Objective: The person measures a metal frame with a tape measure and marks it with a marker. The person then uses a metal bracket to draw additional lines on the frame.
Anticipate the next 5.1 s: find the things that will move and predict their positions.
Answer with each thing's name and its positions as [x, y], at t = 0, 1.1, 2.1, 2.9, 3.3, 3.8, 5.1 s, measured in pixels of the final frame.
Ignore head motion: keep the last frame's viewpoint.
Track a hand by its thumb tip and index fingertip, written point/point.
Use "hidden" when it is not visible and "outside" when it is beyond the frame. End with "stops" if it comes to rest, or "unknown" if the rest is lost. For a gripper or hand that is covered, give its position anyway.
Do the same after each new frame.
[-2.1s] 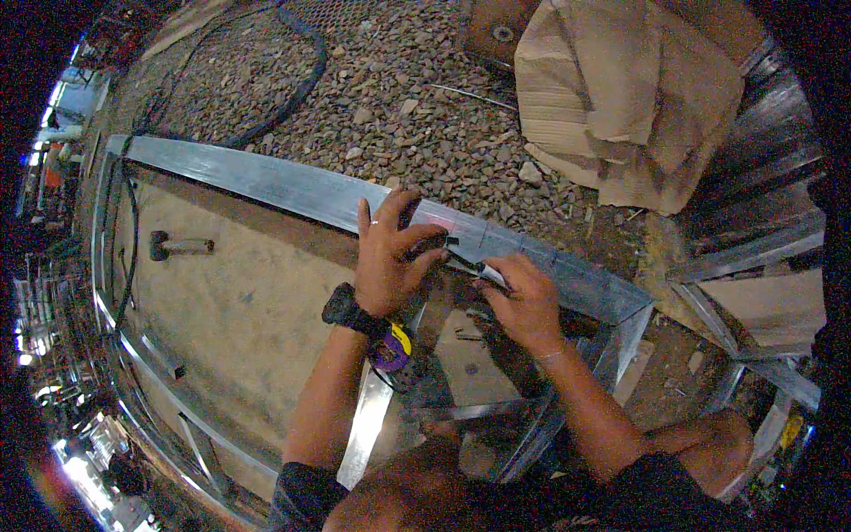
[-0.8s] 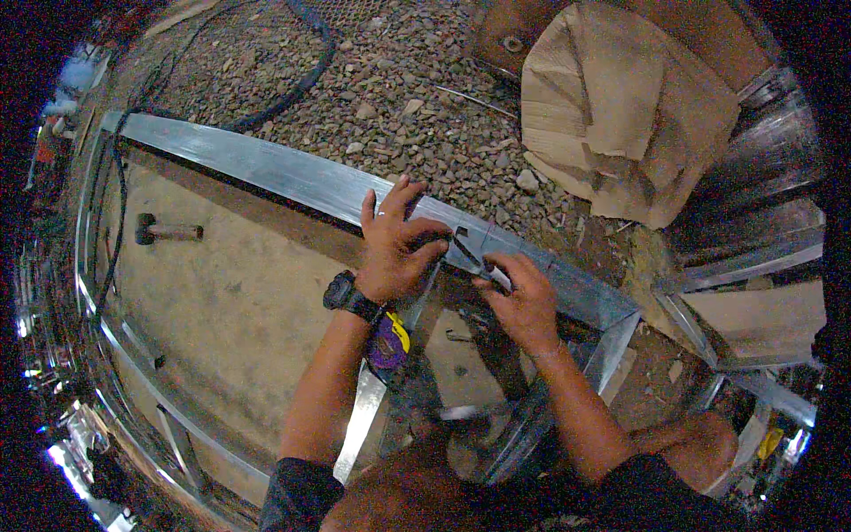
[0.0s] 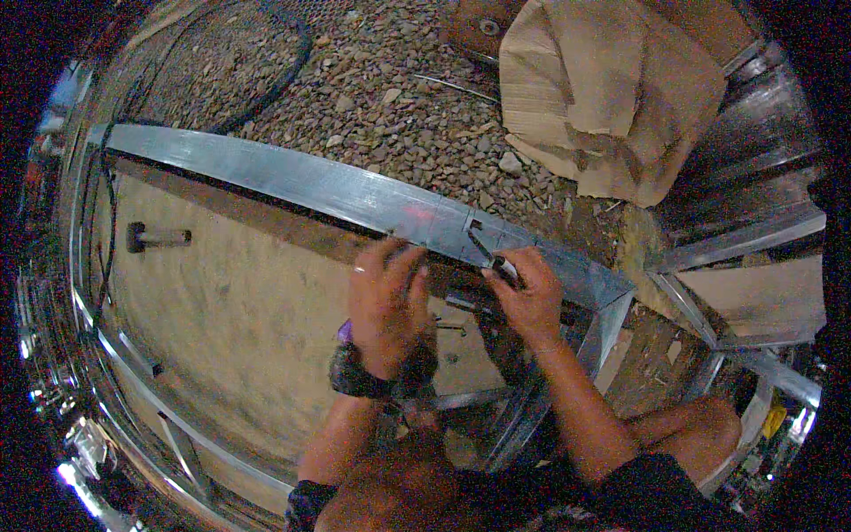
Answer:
white marker pen: [505, 270] [540, 239] [526, 248] [527, 248] [540, 245] [537, 237] [528, 242]
dark bent metal bracket: [479, 242] [488, 257] [476, 250] [482, 249] [489, 251] stops
left hand: [421, 274]/[419, 250] [472, 272]/[456, 240] [463, 268]/[451, 258] [463, 265]/[454, 258] [465, 280]/[458, 272] [391, 373]/[390, 355] [476, 307]/[446, 266]
right hand: [489, 272]/[500, 253] [518, 243]/[518, 250] [506, 254]/[512, 231] [507, 253]/[513, 231] [516, 249]/[522, 228] [510, 238]/[511, 232] [506, 245]/[512, 236]

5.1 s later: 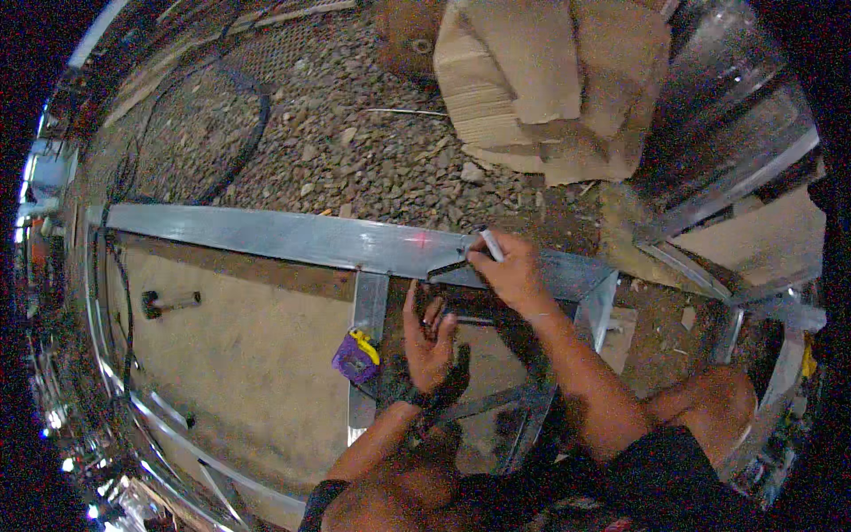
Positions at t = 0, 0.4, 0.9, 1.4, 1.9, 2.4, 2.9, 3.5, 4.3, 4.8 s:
white marker pen: [492, 246] [499, 242] [495, 243] [497, 240] [515, 227] [506, 223] [477, 214] [471, 315] [468, 327] [466, 326]
dark bent metal bracket: [441, 342] [441, 342] [441, 342] [441, 342] [441, 342] [441, 342] [441, 342] [441, 342] [453, 360] [458, 354]
left hand: [451, 318]/[417, 285] [432, 284]/[430, 282] [435, 280]/[436, 279] [440, 299]/[439, 294] [326, 404]/[311, 392] [324, 391]/[313, 379] [325, 378]/[317, 370] [337, 373]/[330, 365] [331, 381]/[325, 370] [334, 381]/[328, 371]
right hand: [471, 254]/[475, 244] [474, 261]/[472, 241] [472, 260]/[474, 245] [476, 255]/[476, 244] [498, 220]/[484, 233] [488, 220]/[483, 240] [483, 213]/[475, 226] [462, 314]/[468, 306] [466, 334]/[471, 321] [463, 333]/[468, 320]

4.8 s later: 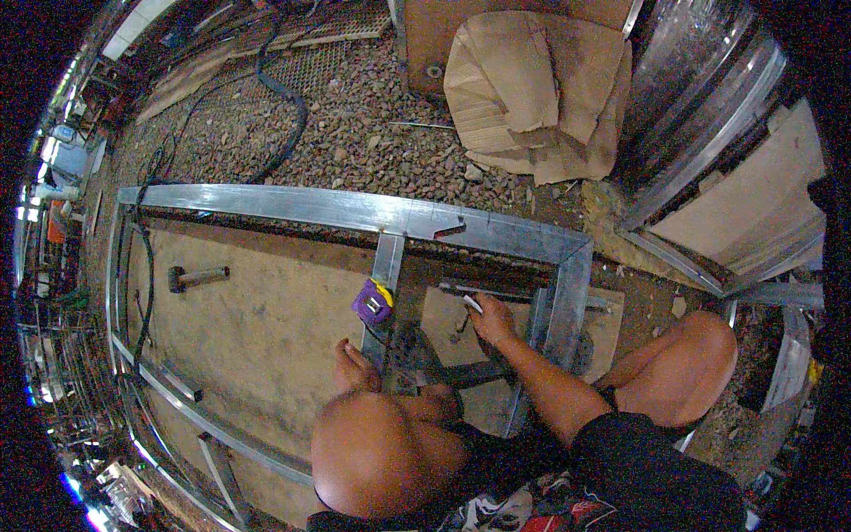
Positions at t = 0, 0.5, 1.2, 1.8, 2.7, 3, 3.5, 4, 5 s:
white marker pen: [472, 305] [479, 307] [507, 274] [502, 228] [496, 222] [500, 221] [498, 223] [497, 223] [527, 220]
dark bent metal bracket: [464, 323] [468, 325] [487, 316] [480, 238] [478, 235] [480, 235] [478, 236] [476, 236] [483, 234]
right hand: [470, 310]/[474, 300] [475, 314]/[482, 304] [495, 275]/[505, 272] [494, 231]/[504, 226] [491, 226]/[496, 218] [493, 224]/[499, 218] [491, 224]/[497, 218] [492, 223]/[500, 219] [513, 225]/[515, 222]

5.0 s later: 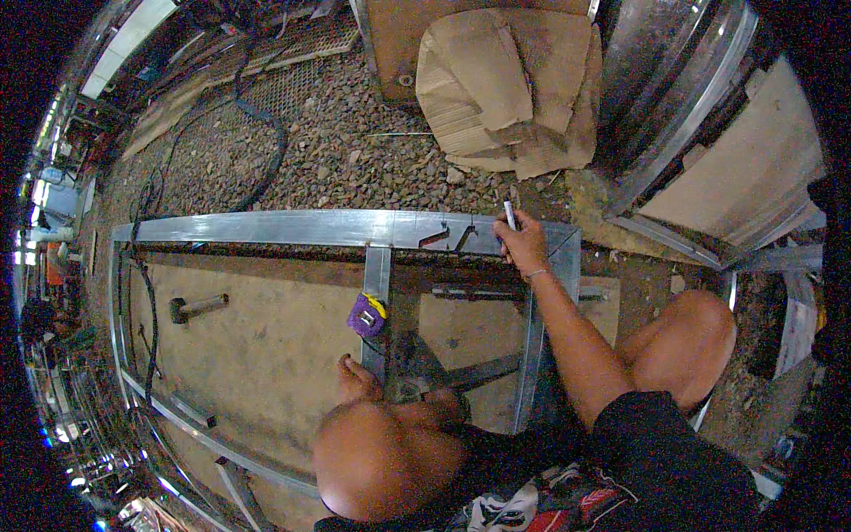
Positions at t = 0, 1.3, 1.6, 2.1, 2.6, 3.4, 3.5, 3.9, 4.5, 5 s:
white marker pen: [509, 217] [512, 215] [514, 214] [525, 216] [520, 215] [490, 242] [464, 259] [460, 246] [486, 217] [484, 224]
right hand: [495, 224]/[498, 220] [496, 222]/[499, 220] [498, 221]/[501, 218] [508, 217]/[509, 219] [504, 219]/[505, 220] [473, 241]/[484, 233] [452, 257]/[464, 242] [455, 256]/[463, 237] [475, 229]/[478, 226] [468, 243]/[480, 217]

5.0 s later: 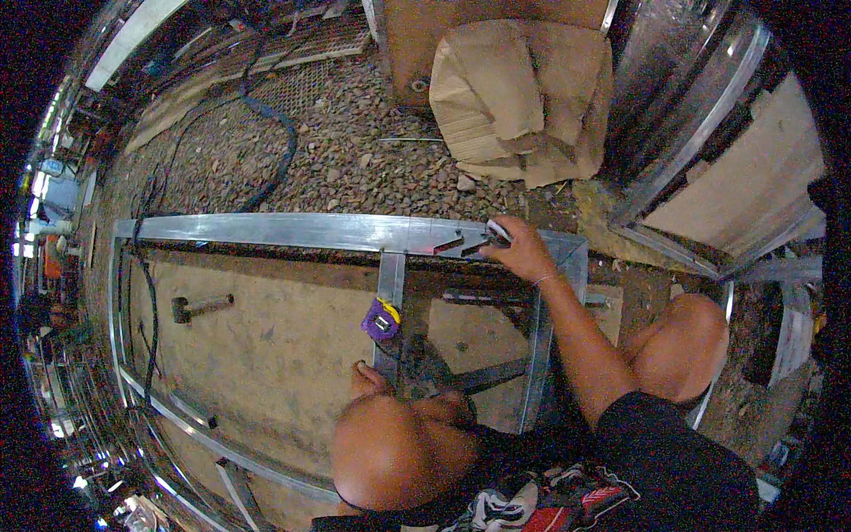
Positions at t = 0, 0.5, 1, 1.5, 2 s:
right hand: [484, 249]/[494, 224] [467, 266]/[499, 229] [469, 263]/[494, 229] [474, 262]/[493, 228] [464, 261]/[495, 224]

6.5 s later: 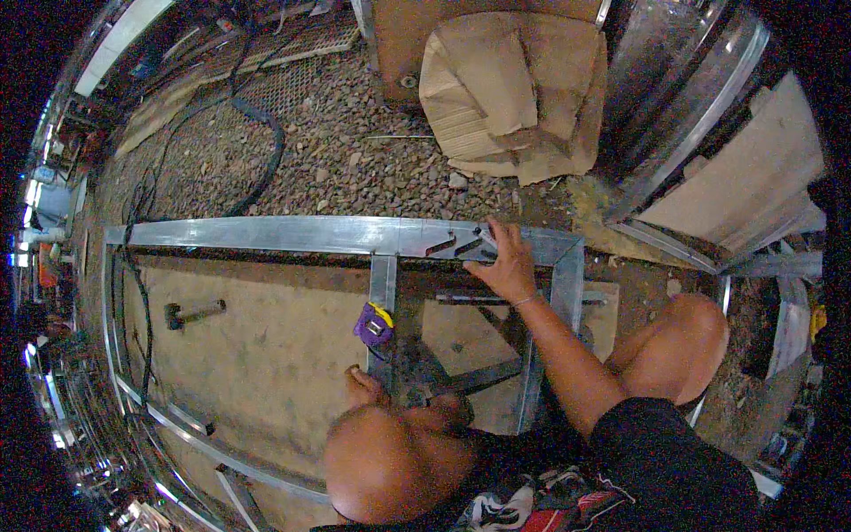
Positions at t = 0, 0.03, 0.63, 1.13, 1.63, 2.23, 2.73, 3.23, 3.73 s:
white marker pen: [489, 238] [489, 238] [511, 223] [523, 207] [523, 211] [433, 250] [413, 285] [419, 266] [426, 275]
right hand: [473, 260]/[490, 221] [475, 258]/[490, 221] [500, 230]/[499, 224] [506, 213]/[506, 214] [510, 216]/[511, 214] [433, 263]/[438, 238] [422, 294]/[424, 277] [427, 279]/[427, 247] [430, 285]/[430, 263]

